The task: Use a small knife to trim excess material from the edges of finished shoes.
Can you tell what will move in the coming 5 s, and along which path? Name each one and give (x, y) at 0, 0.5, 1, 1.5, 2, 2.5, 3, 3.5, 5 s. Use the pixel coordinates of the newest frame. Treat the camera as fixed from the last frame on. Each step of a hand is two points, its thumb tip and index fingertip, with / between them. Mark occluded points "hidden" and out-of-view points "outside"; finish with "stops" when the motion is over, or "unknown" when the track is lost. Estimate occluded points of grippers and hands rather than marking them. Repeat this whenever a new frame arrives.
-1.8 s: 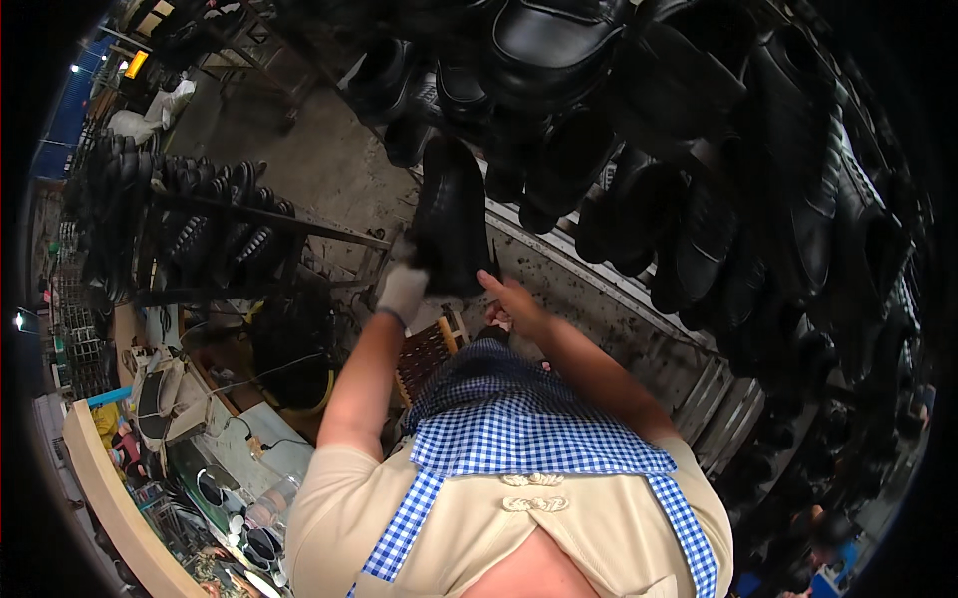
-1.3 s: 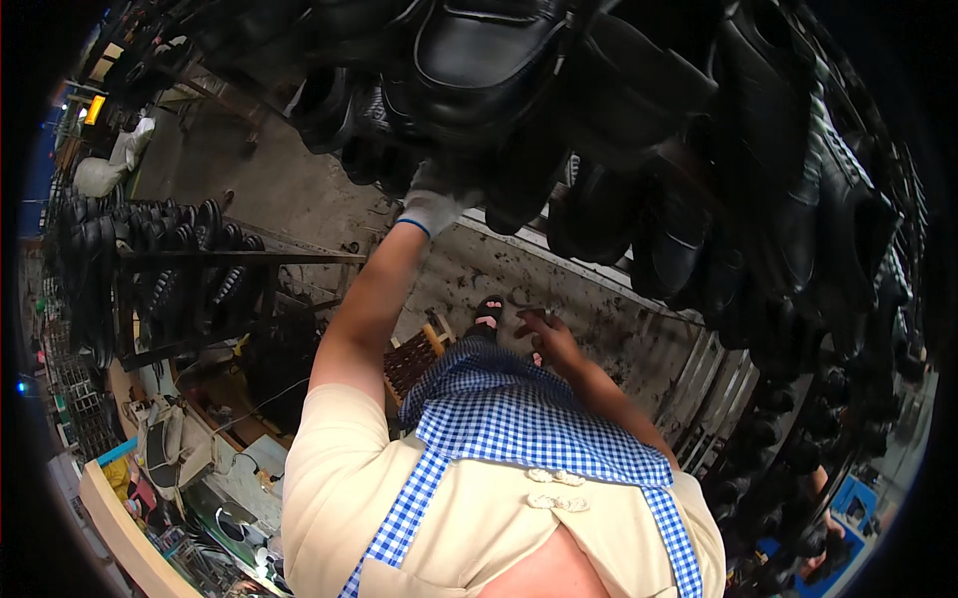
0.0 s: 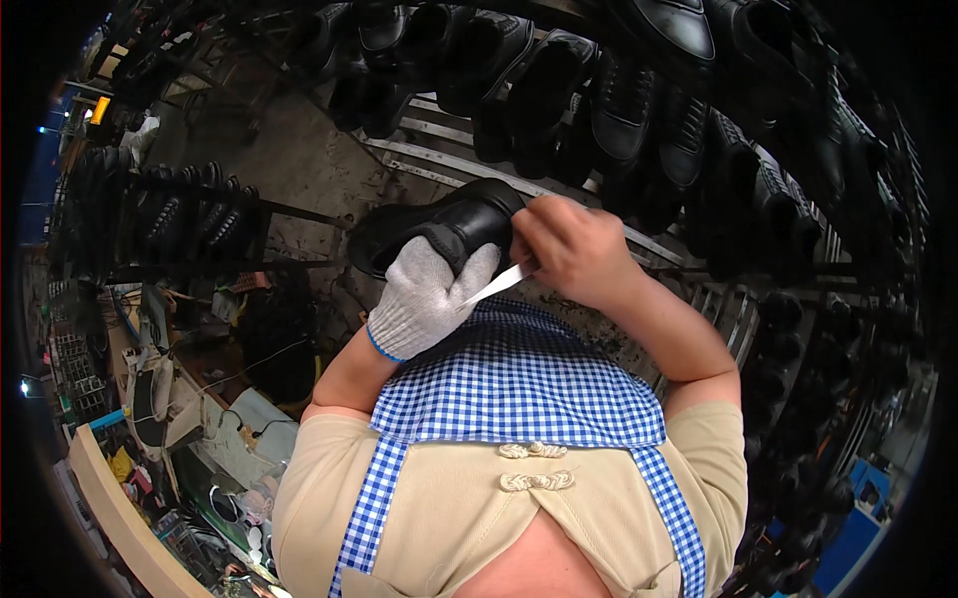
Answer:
black leather shoe: (437, 227) (426, 219) (453, 198) (435, 247) (476, 297) (527, 318) (589, 332) (567, 313) (555, 315)
small trimming knife: (504, 280) (531, 294) (570, 260) (619, 216) (547, 304) (616, 296) (675, 345) (677, 301) (641, 314)
left hand: (491, 260)/(486, 242) (440, 232)/(435, 212) (425, 270)/(398, 219) (454, 211)/(435, 143) (533, 278)/(544, 212) (577, 306)/(593, 251) (626, 337)/(646, 298) (604, 315)/(613, 258) (591, 315)/(595, 257)
right hand: (527, 248)/(518, 218) (529, 314)/(521, 291) (559, 255)/(515, 253) (568, 214)/(559, 194) (592, 279)/(584, 255) (622, 310)/(625, 290) (662, 348)/(669, 333) (674, 334)/(684, 295) (665, 354)/(657, 323)

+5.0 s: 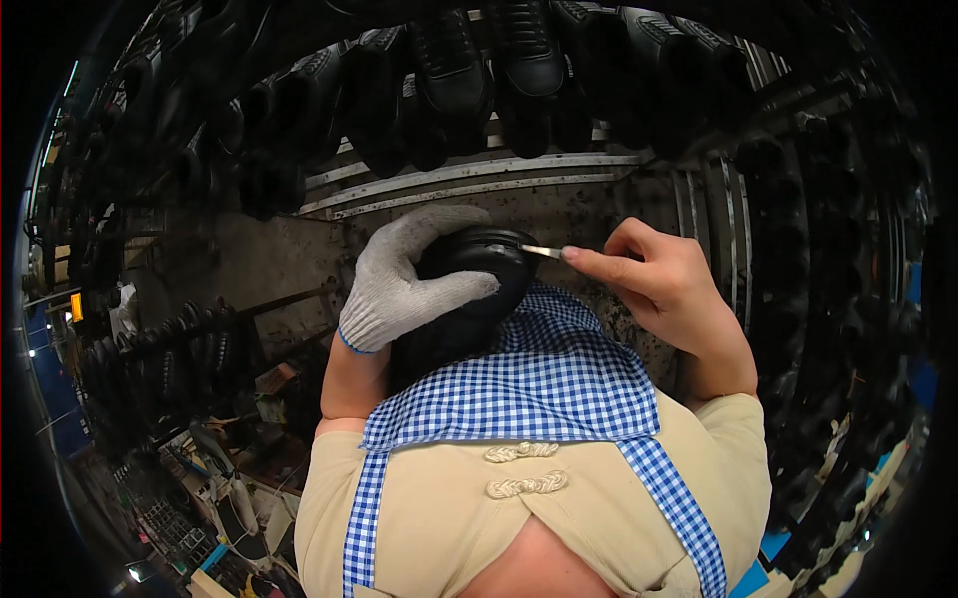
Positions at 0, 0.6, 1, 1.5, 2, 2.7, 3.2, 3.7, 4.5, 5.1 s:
black leather shoe: (457, 302) (450, 302) (448, 304) (446, 305) (432, 303) (359, 250) (380, 239) (312, 185) stops
black leather shoe: hidden hidden hidden hidden hidden hidden hidden hidden (401, 246) (365, 258)
small trimming knife: (554, 253) (537, 251) (539, 244) (537, 251) (547, 217) hidden hidden hidden (445, 206) (437, 306)
left hand: (488, 285)/(475, 223) (480, 286)/(466, 223) (477, 288)/(463, 228) (471, 292)/(459, 228) (457, 294)/(449, 224) (246, 257)/(267, 220) (357, 275)/(376, 260) (329, 205)/(326, 199) (367, 244)/(394, 223) (414, 278)/(409, 249)
right hand: (613, 278)/(569, 255) (610, 273)/(557, 250) (600, 265)/(554, 246) (608, 272)/(558, 250) (584, 250)/(554, 221) (486, 297)/(472, 217) (420, 275)/(412, 220) (439, 274)/(434, 234) (434, 264)/(426, 195) (461, 259)/(418, 243)

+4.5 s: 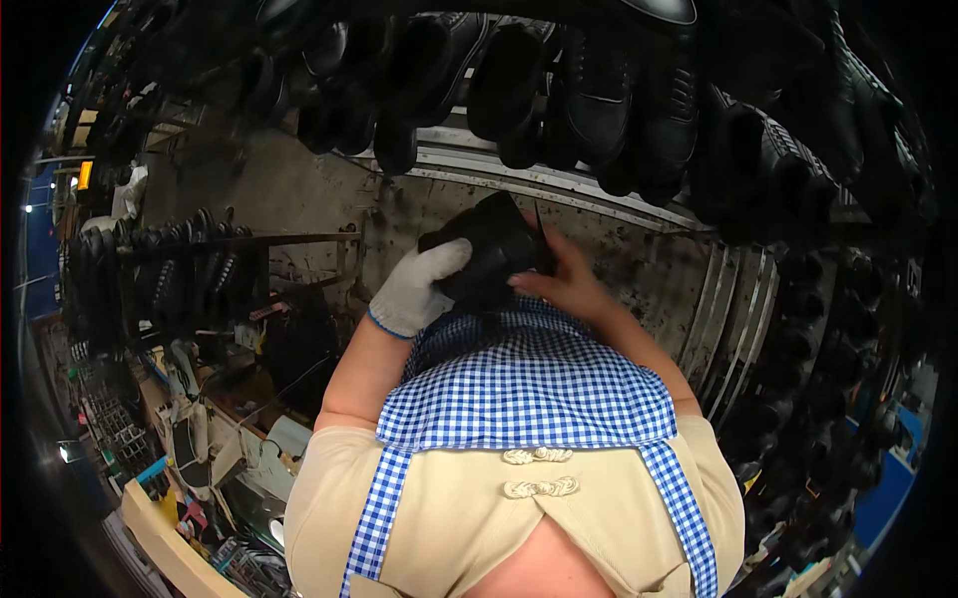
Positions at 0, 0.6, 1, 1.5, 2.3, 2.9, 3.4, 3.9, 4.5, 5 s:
black leather shoe: (486, 251) (461, 259) (466, 261) (466, 255) (476, 248) (463, 244) (479, 246) (481, 319) (496, 344) (476, 318)
small trimming knife: (539, 224) (524, 336) (517, 333) (529, 342) (518, 230) hidden hidden (614, 320) (576, 323) (550, 272)
left hand: (463, 243)/(490, 226) (508, 299)/(511, 267) (521, 304)/(526, 271) (488, 278)/(490, 254) (507, 271)/(511, 247) (536, 336)/(541, 301) (384, 225)/(371, 199) (534, 320)/(532, 217) (562, 338)/(569, 255) (529, 308)/(513, 231)
right hand: (509, 277)/(522, 205) (560, 297)/(532, 271) (549, 279)/(549, 268) (569, 310)/(569, 293) (570, 287)/(541, 235) (555, 270)/(545, 246) (609, 267)/(564, 251) (590, 286)/(578, 263) (608, 308)/(605, 292) (604, 300)/(568, 274)

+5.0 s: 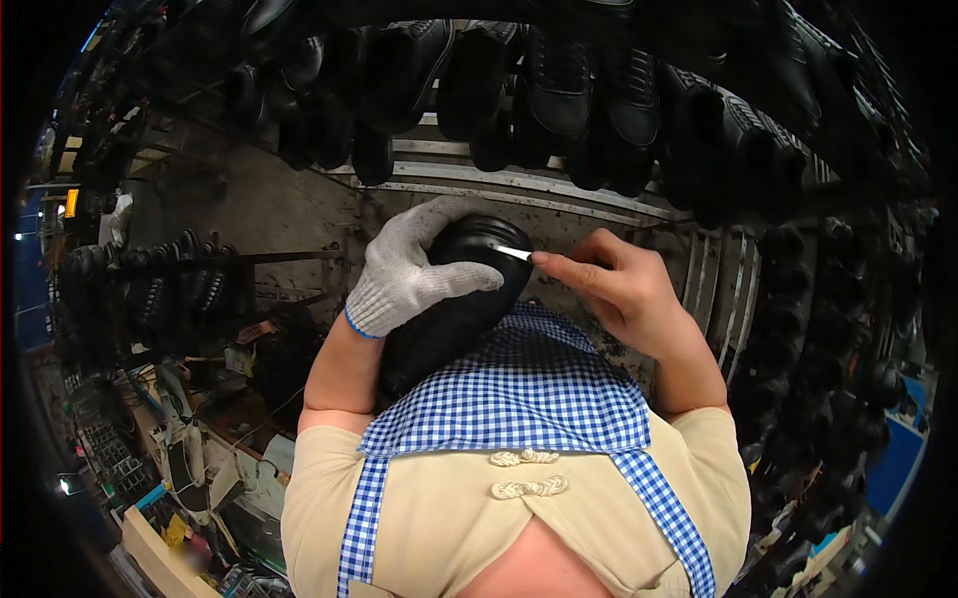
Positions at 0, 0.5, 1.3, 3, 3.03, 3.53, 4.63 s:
black leather shoe: (454, 303) (448, 298) (437, 197) (429, 161) stops
black leather shoe: hidden hidden hidden (496, 248) (497, 247) (516, 260) (494, 252)
small trimming knife: (522, 254) (515, 222) hidden (533, 315) (534, 314) (573, 332) (571, 287)
left hand: (504, 287)/(484, 218) (491, 277)/(471, 211) (430, 221)/(416, 204) (561, 304)/(552, 272) (561, 303)/(553, 272) (566, 296)/(566, 277) (536, 274)/(531, 261)
right hand: (579, 280)/(539, 252) (564, 265)/(533, 229) (455, 191)/(434, 212) (584, 282)/(581, 268) (585, 280)/(584, 269) (590, 288)/(594, 273) (574, 294)/(563, 271)

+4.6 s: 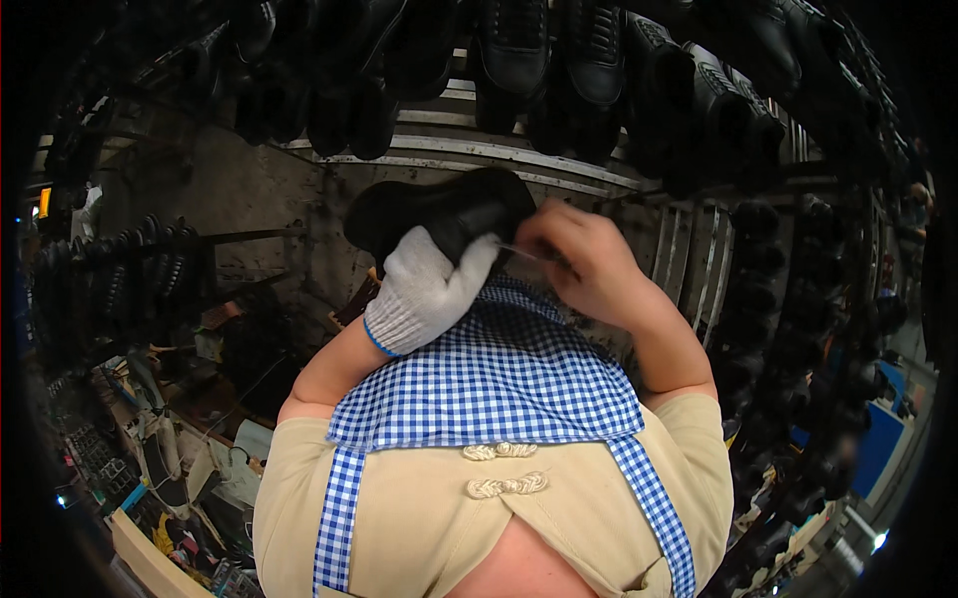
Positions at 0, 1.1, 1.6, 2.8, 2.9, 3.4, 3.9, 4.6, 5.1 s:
black leather shoe: (442, 215) (410, 199) (416, 176) (487, 255) (521, 260) (615, 289) (655, 283) (678, 372) (674, 391)
small trimming knife: (527, 254) (455, 252) hidden hidden (622, 260) (666, 298) (657, 413) (543, 519) (583, 517)
left hand: (487, 238)/(483, 225) (473, 219)/(470, 197) (437, 193)/(445, 171) (536, 239)/(542, 147) (576, 245)/(587, 165) (663, 312)/(670, 270) (689, 301)/(687, 290) (698, 390)/(691, 374) (686, 411)/(678, 388)
right hand: (531, 261)/(518, 236) (509, 215)/(495, 190) (511, 280)/(508, 255) (594, 218)/(594, 187) (621, 240)/(626, 209) (682, 319)/(692, 306) (658, 395)/(642, 385) (547, 511)/(546, 505) (591, 507)/(575, 510)

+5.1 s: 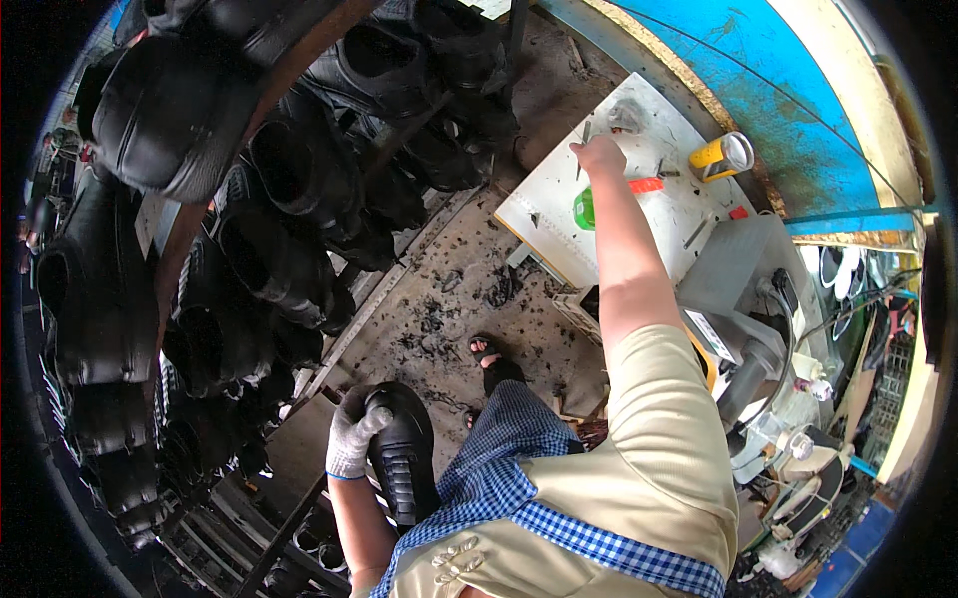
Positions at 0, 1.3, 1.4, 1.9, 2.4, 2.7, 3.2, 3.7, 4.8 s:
black leather shoe: (398, 451) (398, 463) (400, 463) (403, 478) (412, 479) (416, 480) (406, 474) (402, 499) (378, 486)
small trimming knife: (585, 138) (572, 153) (567, 156) (535, 171) (629, 207) (655, 206) (648, 220) (449, 313) (662, 205)
thin flat metal strip: (581, 155) (544, 157) (548, 153) (528, 168) (612, 234) (619, 215) (594, 220) (341, 553) (605, 231)
left hand: (385, 416)/(380, 388) (396, 435)/(389, 409) (398, 435)/(389, 408) (401, 454)/(393, 425) (416, 451)/(405, 415) (416, 454)/(404, 417) (386, 440)/(372, 399) (370, 469)/(354, 420) (329, 465)/(320, 427)
right hand: (567, 148)/(588, 154) (538, 170)/(544, 171) (531, 172)/(535, 174) (524, 187)/(532, 189) (609, 227)/(615, 225) (628, 209)/(633, 206) (632, 215)/(626, 212) (444, 351)/(431, 346) (651, 205)/(637, 213)

